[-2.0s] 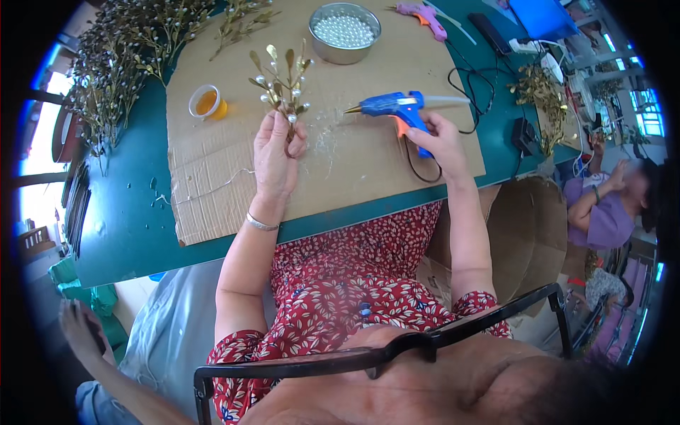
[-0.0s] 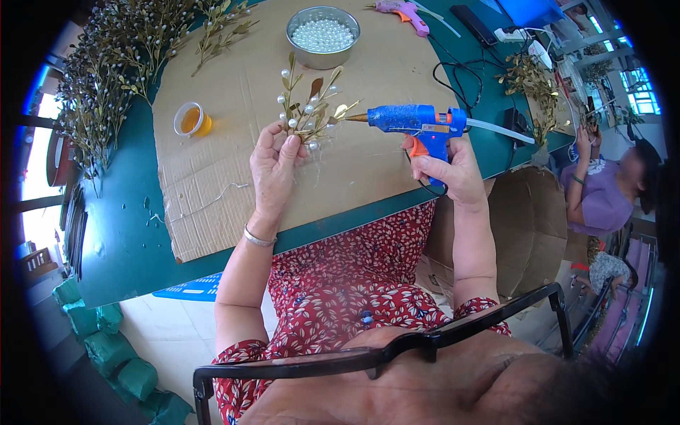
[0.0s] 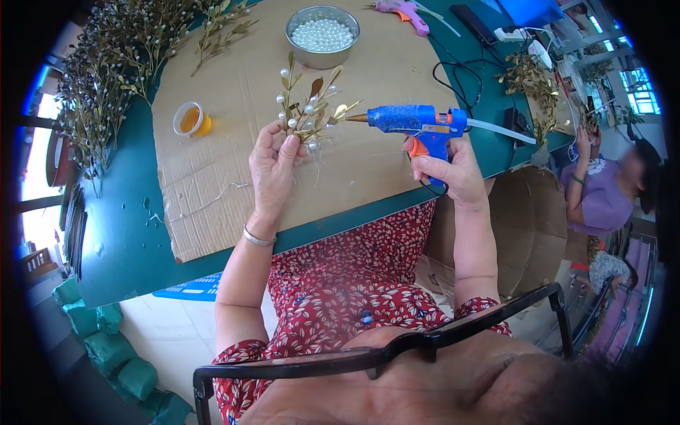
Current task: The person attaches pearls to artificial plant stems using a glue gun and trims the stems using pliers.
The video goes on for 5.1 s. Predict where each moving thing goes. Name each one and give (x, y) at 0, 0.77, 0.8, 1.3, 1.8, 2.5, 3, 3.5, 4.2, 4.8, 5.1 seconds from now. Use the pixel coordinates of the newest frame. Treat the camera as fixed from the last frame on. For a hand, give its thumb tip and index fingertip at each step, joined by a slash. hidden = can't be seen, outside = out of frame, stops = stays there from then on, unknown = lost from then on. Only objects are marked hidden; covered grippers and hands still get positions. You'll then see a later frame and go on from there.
blue glue gun: (423, 122) (426, 124) (427, 124) (424, 125) (421, 124) (418, 127) (484, 135) (446, 124) (363, 105) stops
gold leaf sprig with pearls: (309, 108) (310, 109) (310, 108) (313, 109) (313, 109) (316, 109) (400, 125) (405, 135) (218, 110) (277, 101) (300, 102)
white pearl bead: hidden hidden hidden hidden hidden hidden hidden hidden hidden (342, 71) (358, 94)
left hand: (294, 137)/(291, 123) (294, 135)/(290, 120) (295, 135)/(291, 120) (296, 136)/(294, 120) (297, 135)/(293, 120) (303, 133)/(300, 118) (398, 146)/(393, 148) (397, 164)/(400, 169) (217, 149)/(225, 138) (264, 135)/(274, 127) (286, 132)/(292, 123)
right hand: (420, 156)/(412, 138) (423, 152)/(415, 147) (424, 152)/(415, 148) (421, 153)/(414, 151) (420, 154)/(412, 150) (423, 156)/(415, 150) (516, 188)/(516, 164) (466, 158)/(468, 154) (301, 42)/(299, 37) (349, 69)/(337, 65) (366, 95)/(353, 96)

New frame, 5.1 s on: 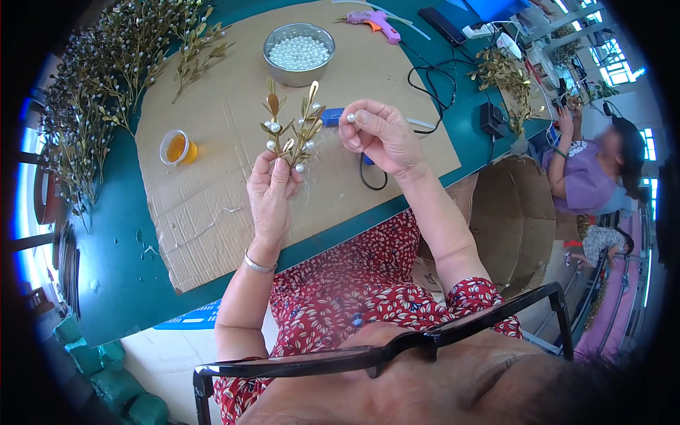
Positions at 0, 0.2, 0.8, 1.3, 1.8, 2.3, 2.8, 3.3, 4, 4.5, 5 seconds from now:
gold leaf sprig with pearls: (292, 127) (303, 129) (297, 131) (297, 131) (299, 128) (269, 133) (261, 159) (269, 180) (270, 176) (284, 165) (285, 167)
white pearl bead: (351, 118) (346, 129) (340, 136) (343, 139) (338, 133) hidden hidden hidden hidden hidden hidden
left hand: (281, 159)/(286, 149) (289, 157)/(291, 148) (290, 161)/(284, 150) (285, 164)/(274, 148) (289, 159)/(281, 146) (266, 165)/(284, 160) (264, 191)/(296, 181) (276, 216)/(302, 219) (270, 207)/(293, 208) (277, 206)/(283, 200) (282, 210)/(273, 201)
right hand: (359, 118)/(346, 120) (354, 128)/(343, 126) (345, 140)/(340, 132) (347, 143)/(346, 138) (342, 145)/(343, 136) (415, 138)/(413, 161) (459, 185)/(454, 216) (441, 217)/(437, 241) (403, 220)/(398, 238) (424, 210)/(416, 224) (405, 210)/(406, 207)

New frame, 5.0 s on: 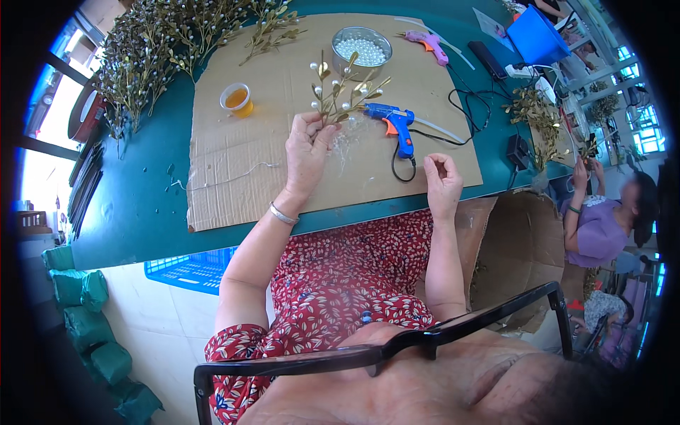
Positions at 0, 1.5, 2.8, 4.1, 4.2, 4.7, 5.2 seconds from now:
gold leaf sprig with pearls: (342, 93) (321, 89) (243, 3) hidden hidden hidden hidden
bare gold leaf sprig: (272, 34) (272, 34) (272, 34) (272, 34) (272, 34) (271, 22) (295, 42)
left hand: (330, 126)/(324, 119) (306, 125)/(296, 115) outside outside (256, 5)/(245, 7) (258, 27)/(246, 34) (278, 45)/(267, 49)
right hand: (427, 158)/(428, 159) (402, 131)/(404, 124) (408, 95)/(409, 96) (424, 96)/(424, 96) (420, 103)/(421, 104) (426, 125)/(426, 126) (428, 134)/(429, 135)

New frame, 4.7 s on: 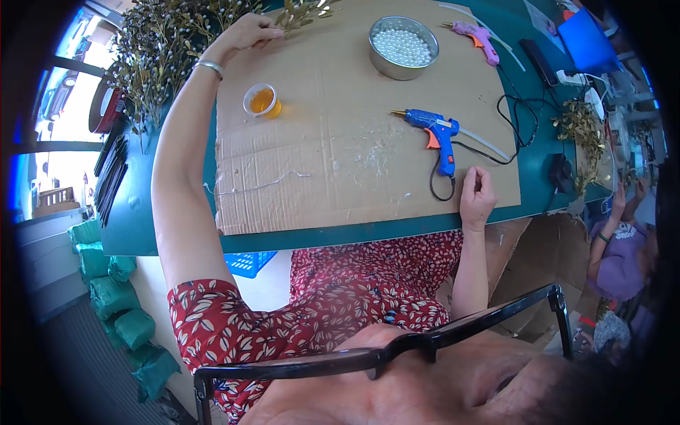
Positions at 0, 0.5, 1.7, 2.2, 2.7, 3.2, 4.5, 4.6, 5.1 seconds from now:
bare gold leaf sprig: (301, 14) (329, 41) (323, 36) stops
left hand: (281, 33)/(267, 41) (307, 57)/(293, 62) outside (246, 21)/(248, 10) (263, 132)/(232, 92) (282, 119)/(255, 87) unknown
right hand: (472, 169)/(472, 170) (473, 181)/(473, 180) (473, 119)/(473, 120) (467, 153)/(466, 154) (477, 188)/(477, 188) (502, 196)/(501, 194) (575, 191)/(575, 192) (574, 188)/(575, 189) (571, 185)/(572, 186)

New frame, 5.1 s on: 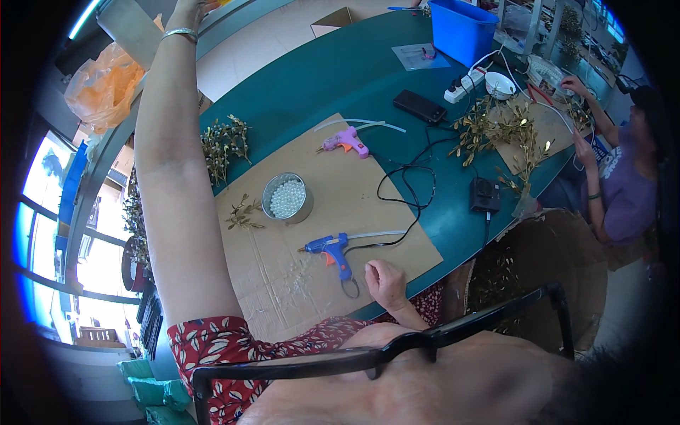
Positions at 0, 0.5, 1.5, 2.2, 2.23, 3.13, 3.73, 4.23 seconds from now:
blue glue gun: (330, 246) (330, 246) (323, 246) (345, 259) (347, 259) (326, 293) (319, 296) (309, 297)
bare gold leaf sprig: (243, 214) (243, 214) (241, 212) (228, 220) (226, 222) (282, 250) stops
left hand: outside (205, 230)/(201, 220) (215, 249)/(212, 243) (208, 260)/(205, 254) (205, 263)/(204, 257) (234, 306)/(239, 293) (233, 302)/(245, 288) (234, 296)/(244, 289)
right hand: (368, 268)/(371, 267) (357, 274)/(358, 273) (298, 294)/(306, 287) (277, 335)/(277, 316) (278, 332)/(278, 315) (266, 335)/(266, 326) (266, 331)/(268, 323) (267, 327)/(270, 321)

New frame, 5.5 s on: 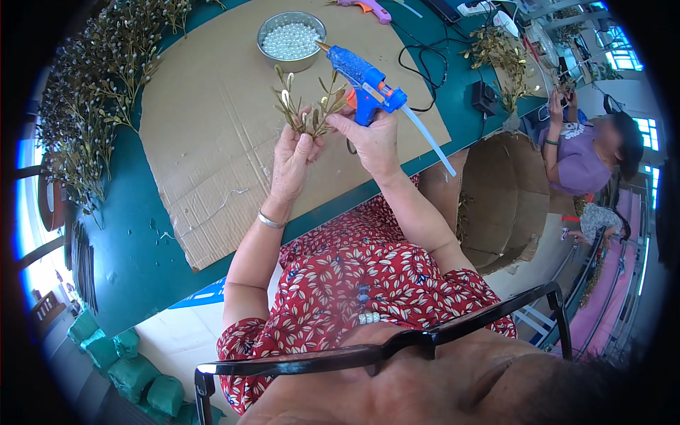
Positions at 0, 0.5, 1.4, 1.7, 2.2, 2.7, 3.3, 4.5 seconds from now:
blue glue gun: (368, 83) (376, 81) (307, 108) stops
bare gold leaf sprig: (311, 106) (313, 106) (284, 89) (278, 84) (279, 87) (303, 76) (493, 123) (477, 11)
red-handled pliers: (538, 48) (538, 48) (538, 48) (538, 48) (538, 48) hidden hidden (535, 33)
left hand: (306, 132)/(308, 110) (309, 132)/(306, 110) (295, 112)/(293, 92) (290, 109)/(291, 89) (300, 114)/(298, 92) (315, 98)/(315, 80) (493, 141)/(489, 126) (489, 17)/(471, 15)
right hand: (330, 118)/(342, 97) (335, 120)/(344, 103) (393, 95)/(392, 98) (515, 100)/(513, 101) (514, 53)/(525, 55) (555, 116)/(559, 120) (565, 95)/(563, 95) (536, 35)/(539, 37)

